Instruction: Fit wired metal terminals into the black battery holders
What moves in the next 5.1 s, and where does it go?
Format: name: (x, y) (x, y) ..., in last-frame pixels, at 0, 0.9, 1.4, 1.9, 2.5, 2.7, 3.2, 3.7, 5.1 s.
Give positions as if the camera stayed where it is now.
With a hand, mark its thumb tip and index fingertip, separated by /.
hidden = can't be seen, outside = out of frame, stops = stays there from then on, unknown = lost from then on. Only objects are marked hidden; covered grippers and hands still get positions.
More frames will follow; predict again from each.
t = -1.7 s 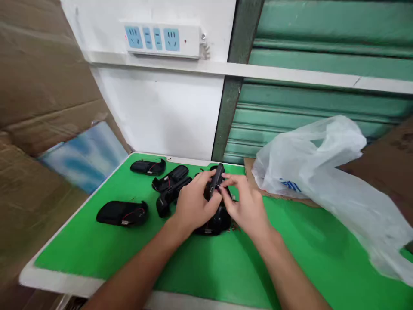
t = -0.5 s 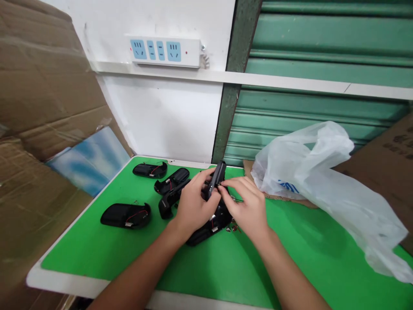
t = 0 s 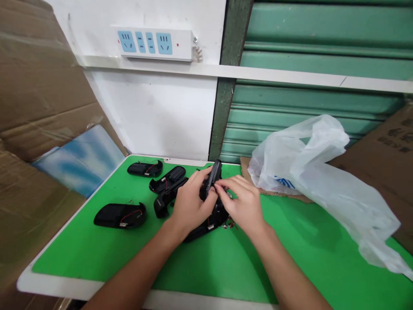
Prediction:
black battery holder: (211, 182) (219, 180) (221, 184) (220, 185) (219, 185) (220, 185) (219, 185) (219, 185) (205, 180)
left hand: (213, 188)/(217, 169) (218, 185)/(219, 167) (218, 188)/(223, 169) (219, 189)/(222, 174) (218, 189)/(223, 175) (218, 189)/(223, 173) (218, 185)/(220, 174) (223, 189)/(221, 171) (205, 173)/(214, 170)
right hand: (219, 185)/(215, 188) (229, 181)/(229, 167) (223, 190)/(228, 156) (220, 192)/(220, 165) (218, 191)/(220, 168) (218, 191)/(221, 169) (223, 185)/(223, 161) (221, 183)/(222, 162) (230, 195)/(231, 192)

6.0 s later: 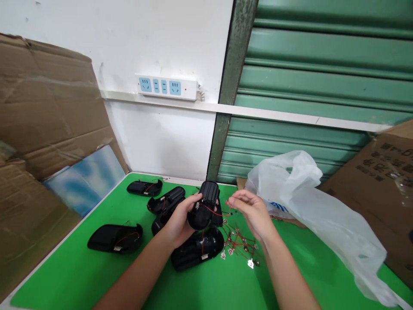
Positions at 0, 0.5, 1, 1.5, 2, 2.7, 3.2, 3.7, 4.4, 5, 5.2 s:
metal terminal with thin wire: (228, 203) (227, 205) (225, 206) (217, 205) (215, 205) (216, 207) (213, 207) stops
left hand: (203, 195)/(212, 199) (205, 197)/(209, 195) (205, 199)/(211, 192) (211, 203)/(215, 192) (211, 202)/(213, 193) stops
right hand: (229, 199)/(232, 198) (227, 205)/(226, 202) (228, 200)/(225, 198) (220, 208)/(216, 202) (217, 207)/(217, 197) (221, 208)/(215, 199) (218, 208)/(213, 203) (219, 207)/(213, 203) (217, 207)/(212, 204) stops

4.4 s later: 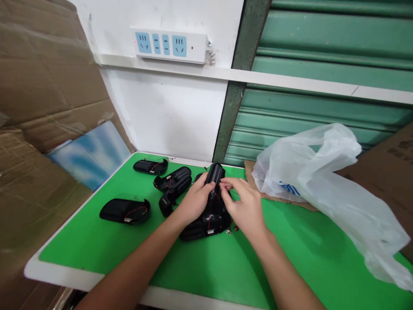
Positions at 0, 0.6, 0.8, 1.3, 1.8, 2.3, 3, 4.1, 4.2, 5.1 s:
left hand: (216, 182)/(220, 175) (216, 183)/(220, 175) (215, 182)/(220, 175) (214, 182)/(219, 175) (214, 179)/(218, 173) (214, 179)/(213, 166) (213, 179)/(218, 167) (211, 174)/(217, 165) (212, 174)/(218, 166) (219, 184)/(219, 172)
right hand: (225, 186)/(220, 183) (223, 186)/(219, 184) (222, 188)/(218, 183) (222, 188)/(217, 188) (223, 188)/(218, 186) (222, 190)/(216, 188) (220, 190)/(214, 190) (224, 188)/(226, 167) (224, 189)/(227, 165) (224, 197)/(214, 188)

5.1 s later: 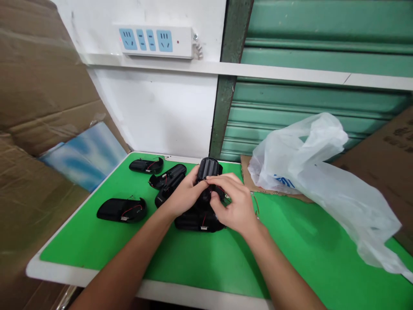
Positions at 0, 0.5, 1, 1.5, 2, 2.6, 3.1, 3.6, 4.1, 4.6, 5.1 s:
black battery holder: (208, 179) (210, 183) (211, 185) (211, 185) (214, 187) (213, 182) (252, 189) outside (213, 298) hidden hidden
black battery holder: hidden hidden hidden hidden hidden hidden (201, 186) (201, 186) (201, 186) (201, 186) (213, 182)
left hand: (212, 180)/(213, 168) (214, 187)/(213, 162) (213, 189)/(216, 163) (213, 189)/(215, 162) (215, 192)/(215, 160) (215, 183)/(209, 156) (206, 181)/(219, 174) (211, 186)/(221, 183) (211, 187)/(220, 183) (204, 180)/(213, 176) (203, 185)/(209, 177)
right hand: (216, 192)/(205, 183) (218, 195)/(215, 159) (216, 193)/(213, 165) (214, 191)/(213, 165) (218, 190)/(220, 157) (218, 182)/(213, 172) (261, 196)/(260, 180) (220, 283)/(220, 277) (204, 295)/(213, 295) unknown

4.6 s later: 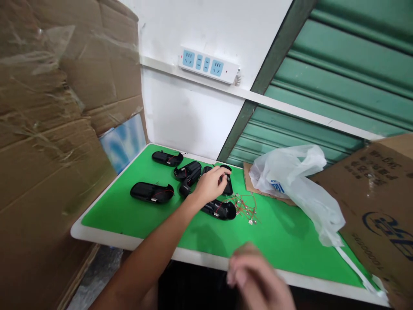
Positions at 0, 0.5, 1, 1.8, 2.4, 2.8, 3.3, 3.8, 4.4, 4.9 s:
black battery holder: (226, 182) (226, 180) (236, 174) (242, 188) (233, 178) stops
left hand: (225, 177)/(231, 175) (220, 181)/(225, 175) (220, 182)/(221, 182) (236, 181)/(239, 177) (235, 173)/(233, 168) (235, 175)/(234, 173) (231, 172)/(231, 173) (233, 174)/(232, 172) stops

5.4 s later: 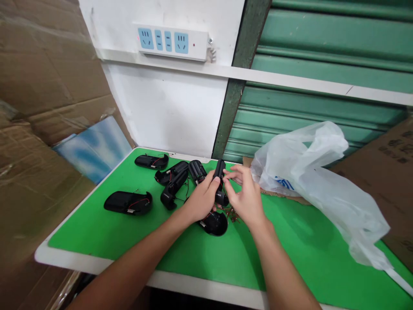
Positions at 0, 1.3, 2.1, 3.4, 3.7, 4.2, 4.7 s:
left hand: (221, 177)/(223, 174) (219, 175)/(226, 169) (221, 180)/(229, 175) (221, 182)/(221, 173) (223, 188)/(228, 181) (221, 188)/(222, 188) (220, 189)/(219, 191)
right hand: (226, 181)/(229, 169) (227, 178)/(228, 175) (226, 180)/(230, 159) (222, 187)/(227, 161) (222, 190)/(225, 164) stops

